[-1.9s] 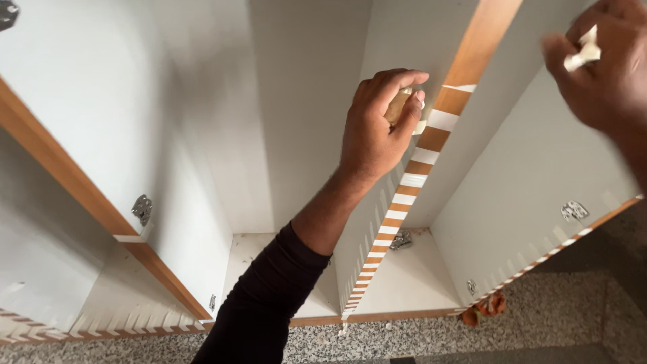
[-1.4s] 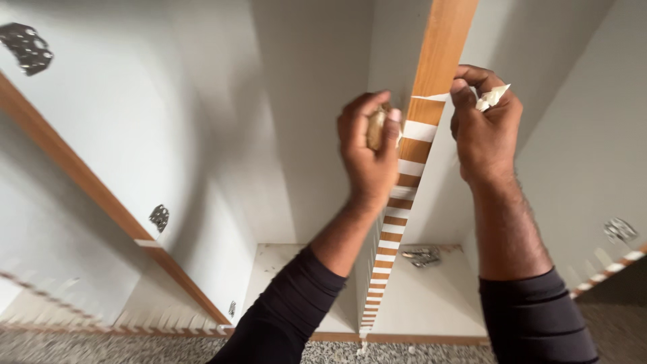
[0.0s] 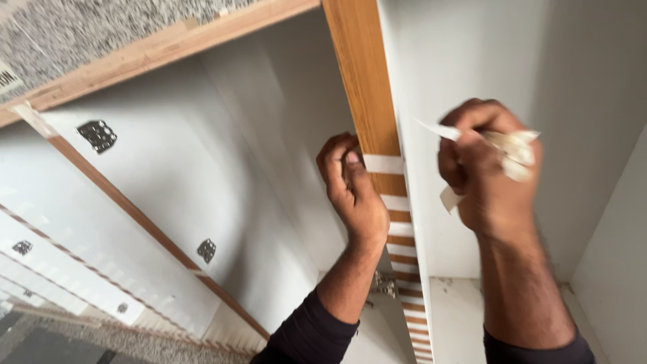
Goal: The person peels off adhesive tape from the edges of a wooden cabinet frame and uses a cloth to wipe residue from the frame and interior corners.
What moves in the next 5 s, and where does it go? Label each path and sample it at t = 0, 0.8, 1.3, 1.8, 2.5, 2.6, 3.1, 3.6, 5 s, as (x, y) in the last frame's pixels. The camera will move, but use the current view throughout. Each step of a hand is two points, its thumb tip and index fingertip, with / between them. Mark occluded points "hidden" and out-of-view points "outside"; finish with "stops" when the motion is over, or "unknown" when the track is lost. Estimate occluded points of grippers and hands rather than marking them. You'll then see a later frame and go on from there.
crumpled beige tape ball: hidden hidden (352, 174) (364, 176) (409, 164) (407, 157) (399, 211) (393, 211) (396, 240)
loose wad of white tape strips: (514, 152) (436, 78) (445, 56) (513, 136) (531, 205) (528, 203) (501, 234) (476, 228) (472, 276)
left hand: (351, 158)/(356, 138) (351, 161)/(360, 143) (357, 162)/(362, 144) (377, 161)/(378, 152) (434, 147)/(440, 133) (428, 142)/(425, 134) (425, 216)/(415, 204) (415, 201)/(418, 184) (419, 247)/(413, 236)
right hand: (467, 121)/(456, 138) (399, 63)/(393, 70) (417, 63)/(412, 71) (466, 129)/(487, 137) (582, 169)/(530, 186) (563, 171)/(528, 165) (471, 196)/(486, 183) (472, 217)/(469, 216) (448, 245)/(470, 239)

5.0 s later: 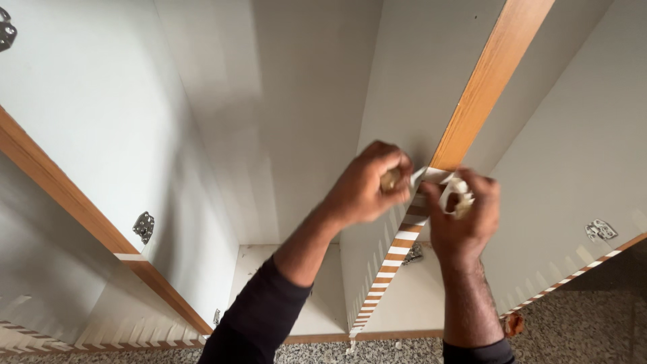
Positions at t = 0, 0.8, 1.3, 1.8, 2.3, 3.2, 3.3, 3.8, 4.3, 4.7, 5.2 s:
crumpled beige tape ball: (390, 179) (392, 187) (393, 186) (392, 190) (394, 191) (386, 184) stops
loose wad of white tape strips: (458, 197) (475, 197) (484, 176) (481, 189) (488, 188) (477, 186) (478, 186) (478, 185) (477, 183) (468, 179) (508, 204)
right hand: (435, 178)/(458, 168) (487, 175)/(488, 168) (516, 158)/(522, 156) (462, 163)/(450, 155) (473, 153)/(463, 141) (461, 164)/(451, 163) (460, 164)/(449, 164) (455, 167)/(447, 166) (454, 169)/(450, 170) (455, 166)/(442, 166) (518, 178)/(506, 192)

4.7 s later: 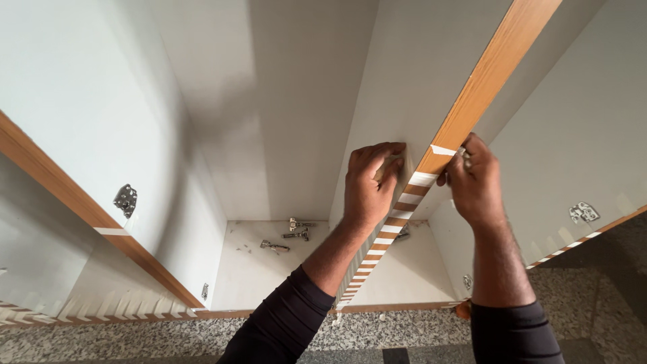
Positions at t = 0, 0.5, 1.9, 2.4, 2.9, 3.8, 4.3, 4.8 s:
crumpled beige tape ball: (382, 170) (385, 167) (388, 166) (381, 163) (384, 167) (386, 177) (400, 231) (391, 200)
loose wad of white tape strips: (465, 160) (504, 184) hidden hidden (496, 180) (458, 203) (436, 232) (481, 177)
left hand: (397, 161)/(400, 146) (397, 162)/(400, 147) (402, 162)/(404, 146) (397, 157)/(400, 142) (401, 153)/(404, 147) (404, 189)/(398, 180) (419, 233)/(412, 221) (413, 195)/(403, 166)
right hand: (453, 148)/(440, 147) (514, 159)/(503, 171) (437, 150)/(440, 149) (485, 150)/(489, 150) (484, 157)/(494, 160) (426, 191)/(450, 172) (425, 206)/(428, 202) (470, 162)/(462, 164)

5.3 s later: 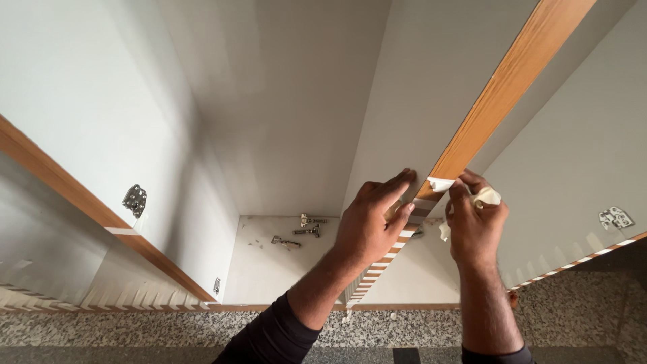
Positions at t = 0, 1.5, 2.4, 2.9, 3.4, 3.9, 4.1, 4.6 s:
loose wad of white tape strips: (485, 197) (472, 190) (490, 200) (490, 226) (477, 236) (438, 230) (435, 228) (439, 223)
right hand: (457, 182)/(452, 172) (449, 175)/(440, 166) (464, 181)/(454, 181) (467, 206)/(459, 207) (460, 200)/(470, 208) (428, 185)/(427, 177) (432, 193)/(429, 183) (435, 182)/(437, 177)

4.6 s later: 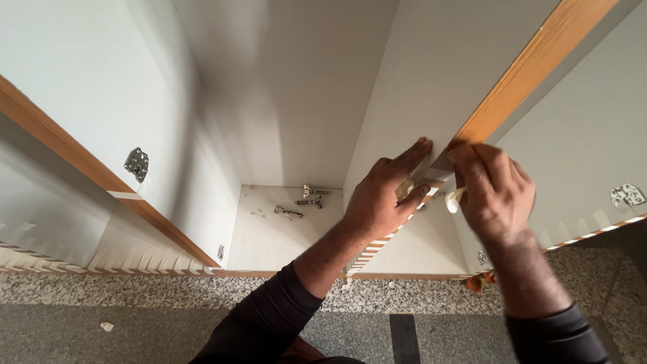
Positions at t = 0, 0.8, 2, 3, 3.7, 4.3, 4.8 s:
crumpled beige tape ball: (405, 188) (392, 173) (405, 158) (413, 220) (400, 185) stops
loose wad of white tape strips: (455, 200) (521, 183) (523, 192) (443, 232) (490, 219) (463, 193) (452, 162)
left hand: (426, 193)/(427, 143) (409, 166)/(412, 153) (420, 157)/(422, 146) (429, 230)/(423, 220) (421, 189)/(424, 174) (421, 189)/(406, 145) (421, 184)/(409, 145)
right hand: (454, 157)/(457, 151) (489, 157)/(513, 143) (493, 161)/(489, 156) (434, 200)/(447, 188) (470, 192)/(468, 187) (462, 180)/(457, 156) (439, 151)/(433, 139)

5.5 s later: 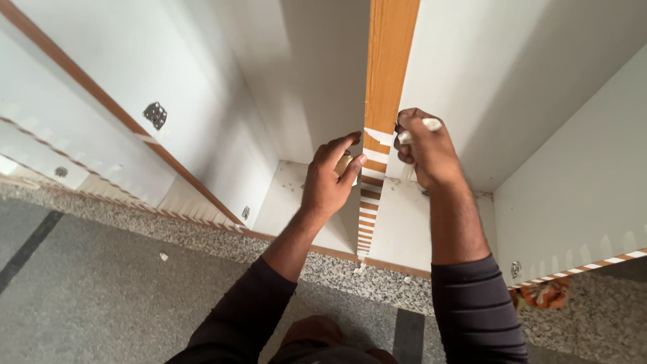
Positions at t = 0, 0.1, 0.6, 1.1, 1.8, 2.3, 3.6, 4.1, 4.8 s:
crumpled beige tape ball: (345, 167) (345, 168) (344, 170) (344, 178) (342, 156) (362, 144) (369, 158) (367, 155) (374, 168)
loose wad of white tape strips: (423, 127) (433, 140) (422, 131) (424, 175) (401, 217) (399, 193) (453, 184) (513, 150) (425, 182)
left hand: (364, 159)/(358, 134) (363, 158)/(357, 135) (363, 161)/(358, 141) (349, 151)/(354, 143) (359, 147)/(362, 136) (373, 136)/(381, 131) (381, 150)/(383, 139) (380, 147)/(383, 139) (391, 173)/(384, 167)
right hand: (404, 118)/(400, 125) (413, 123)/(411, 129) (402, 118)/(397, 123) (416, 153)/(407, 162) (383, 201)/(385, 210) (402, 201)/(399, 194) (489, 160)/(474, 166) (556, 104)/(533, 119) (408, 170)/(428, 157)

